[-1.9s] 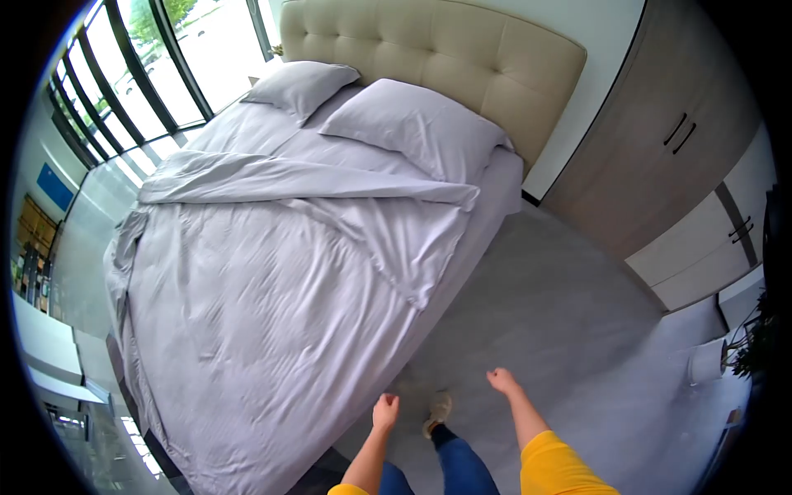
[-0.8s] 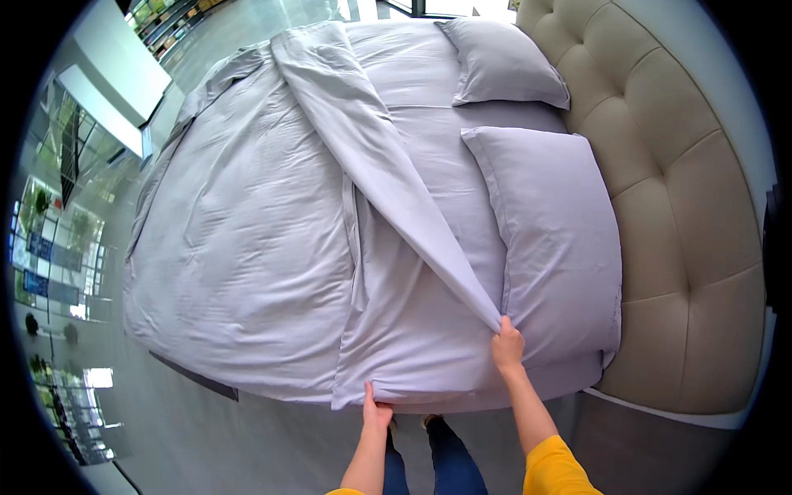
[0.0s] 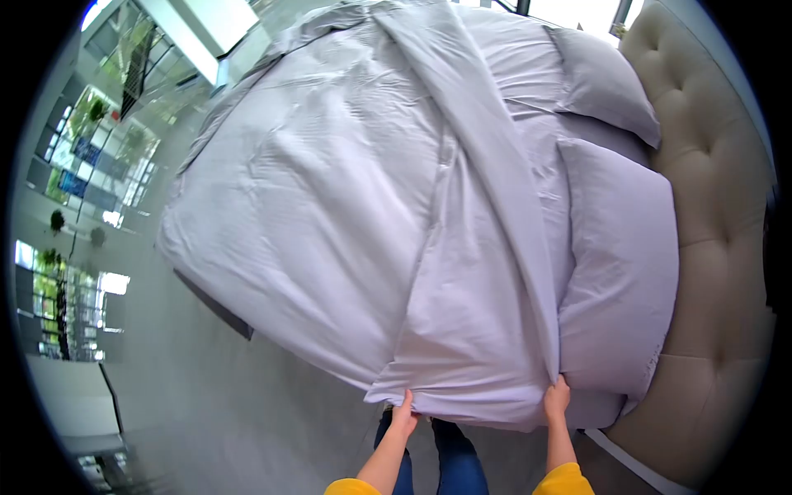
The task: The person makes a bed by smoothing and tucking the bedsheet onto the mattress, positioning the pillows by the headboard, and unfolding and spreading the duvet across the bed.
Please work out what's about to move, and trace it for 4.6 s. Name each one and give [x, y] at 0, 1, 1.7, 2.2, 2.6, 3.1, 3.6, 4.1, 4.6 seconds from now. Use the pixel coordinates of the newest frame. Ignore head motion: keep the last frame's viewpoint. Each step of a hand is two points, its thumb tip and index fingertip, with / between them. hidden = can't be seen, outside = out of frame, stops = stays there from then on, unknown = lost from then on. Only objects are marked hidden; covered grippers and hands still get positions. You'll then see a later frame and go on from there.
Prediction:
lavender duvet: [365, 210] [361, 134] stops
left hand: [408, 390]/[407, 388] [141, 341]/[133, 330] [101, 248]/[98, 243] [115, 177]/[118, 168] [141, 119]/[146, 111] [192, 48]/[198, 42] [256, 2]/outside outside outside
right hand: [554, 387]/[554, 381] [170, 306]/[163, 284] [122, 212]/[124, 198] [152, 170]/[156, 162] [166, 120]/[172, 115] [208, 54]/[215, 50] [271, 20]/[276, 20] outside [361, 5]/[359, 7]

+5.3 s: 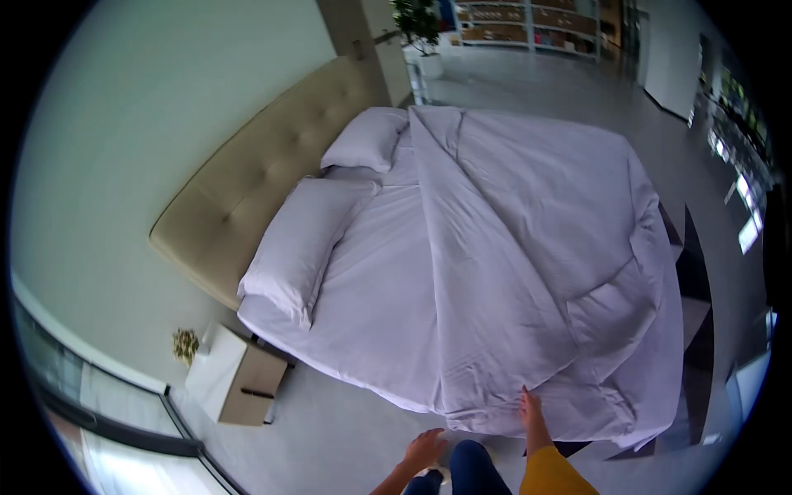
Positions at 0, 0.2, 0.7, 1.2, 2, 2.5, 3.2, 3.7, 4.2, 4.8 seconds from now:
lavender duvet: [538, 241] [525, 251] [528, 252] [481, 242] [473, 275] [463, 272] [469, 273] [463, 262] [505, 268] [586, 282]
left hand: [449, 441]/[443, 429] [443, 408]/[440, 399] [494, 296]/[486, 291] [332, 309]/[335, 309] [312, 347]/[315, 351] [293, 345]/[293, 349] [297, 354]/[294, 355] [298, 357]/[290, 358] [412, 362]/[418, 344] [570, 413]/[565, 397]
right hand: [521, 386]/[523, 393] [524, 375]/[528, 382] [461, 337]/[469, 342] [383, 369]/[387, 351] [402, 412]/[420, 423] [420, 422]/[414, 431] [427, 414]/[429, 417] [433, 326]/[434, 337] [452, 405]/[451, 411] [604, 440]/[624, 432]

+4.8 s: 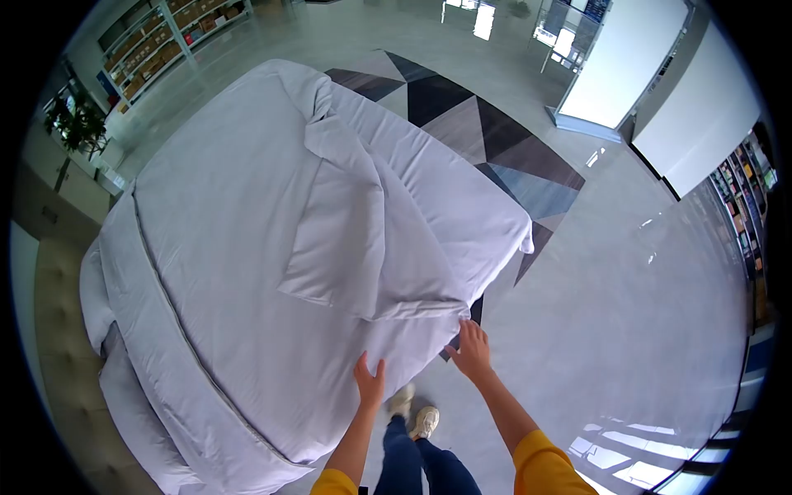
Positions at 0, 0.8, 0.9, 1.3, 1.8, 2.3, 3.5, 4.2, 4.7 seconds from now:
lavender duvet: [266, 260] [310, 208] [319, 209] [358, 179] [374, 172] [262, 288] [262, 288] [247, 132] [244, 129]
left hand: [384, 363]/[366, 353] [466, 281]/[461, 295] [470, 281]/[464, 292] [520, 240]/[508, 237] [545, 237]/[540, 230] [543, 236]/[533, 239] [374, 84]/[368, 94] [317, 87]/[324, 97] [329, 80]/[331, 81]
right hand: [449, 346]/[462, 321] [508, 290]/[505, 282] [512, 292]/[508, 285] [506, 195]/[494, 204] [512, 160]/[516, 168] [538, 212]/[540, 213] [399, 63]/[403, 66] [294, 50]/[291, 51] [265, 70]/[266, 70]

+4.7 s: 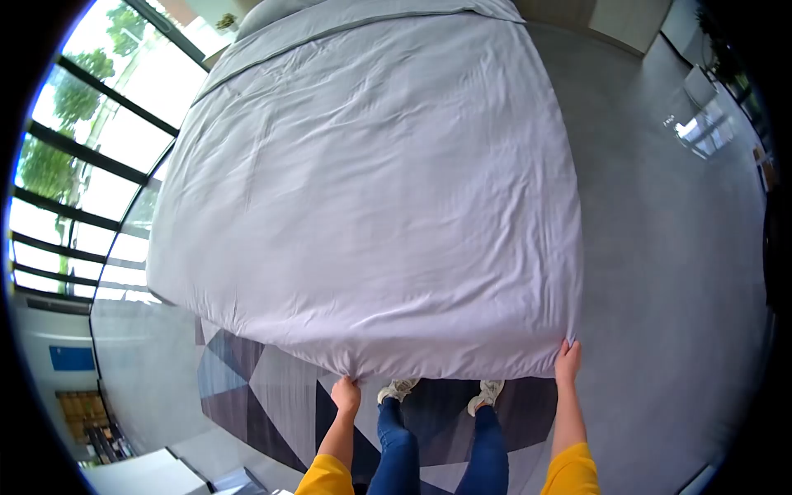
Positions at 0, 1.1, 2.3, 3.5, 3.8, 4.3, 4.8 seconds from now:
lavender duvet: [377, 192] [358, 158] [358, 158] [358, 158] [380, 36] [380, 11] [387, 24]
left hand: [354, 382]/[349, 383] [408, 339]/[385, 324] [633, 210]/[618, 204] [489, 42]/[488, 51] [476, 32]/[479, 43] [485, 20]/[486, 30] [493, 39]/[498, 45]
right hand: [564, 342]/[569, 346] [549, 317]/[565, 292] [674, 238]/[672, 238] outside outside outside outside

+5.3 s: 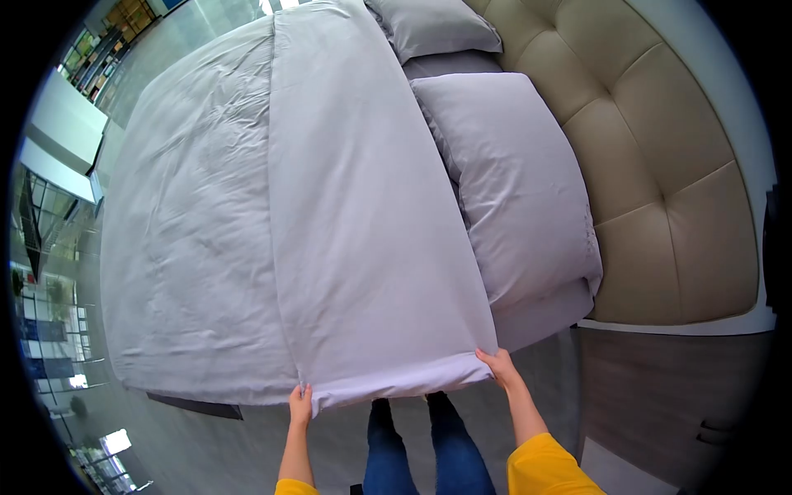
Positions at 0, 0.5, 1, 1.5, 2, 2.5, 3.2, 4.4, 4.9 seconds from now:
lavender duvet: [266, 210] [267, 208] [265, 219] [270, 226] [270, 226] [176, 260] [217, 187] stops
left hand: [310, 387]/[311, 390] [314, 393]/[317, 404] [296, 400]/[301, 402] [307, 422]/[313, 427] [184, 390]/[190, 398] [171, 388]/[175, 392] [143, 368]/[135, 365] [185, 380]/[175, 365] [100, 443]/[95, 440]
right hand: [474, 352]/[473, 348] [478, 357]/[481, 357] [481, 363]/[483, 361] [484, 380]/[495, 386] [247, 385]/[260, 372] [228, 393]/[229, 391] [197, 357]/[197, 336] [212, 367]/[217, 359] [103, 397]/[94, 381]

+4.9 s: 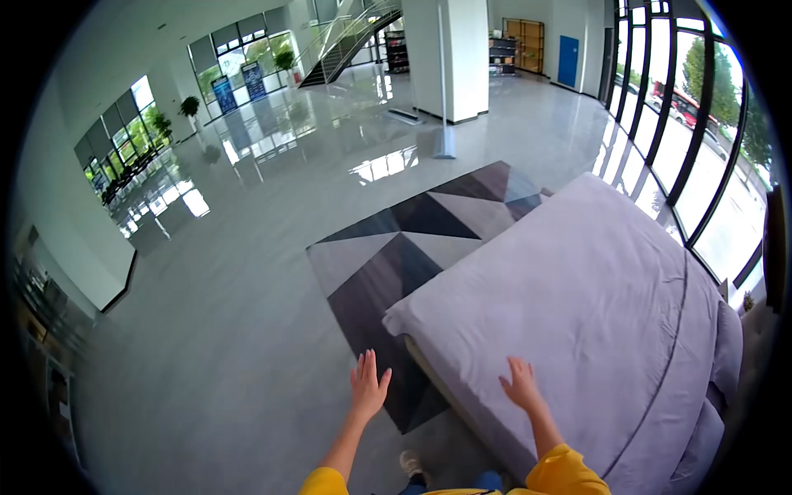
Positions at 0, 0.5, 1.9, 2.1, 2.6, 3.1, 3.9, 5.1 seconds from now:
lavender duvet: [575, 322] [575, 322] [575, 322] [575, 322] [575, 322] [575, 322] [575, 322] [704, 331]
left hand: [393, 373]/[374, 352] [359, 286]/[353, 271] [471, 120]/[473, 122] [495, 114]/[497, 114] [565, 131]/[570, 131] [616, 134]/[618, 135] [695, 197]/[698, 203] [713, 313]/[712, 318]
right hand: [501, 380]/[511, 360] [462, 308]/[470, 293] [494, 132]/[503, 130] [516, 125]/[524, 123] [580, 158]/[587, 160] [632, 160]/[638, 161] [689, 211]/[692, 216] [712, 333]/[707, 333]

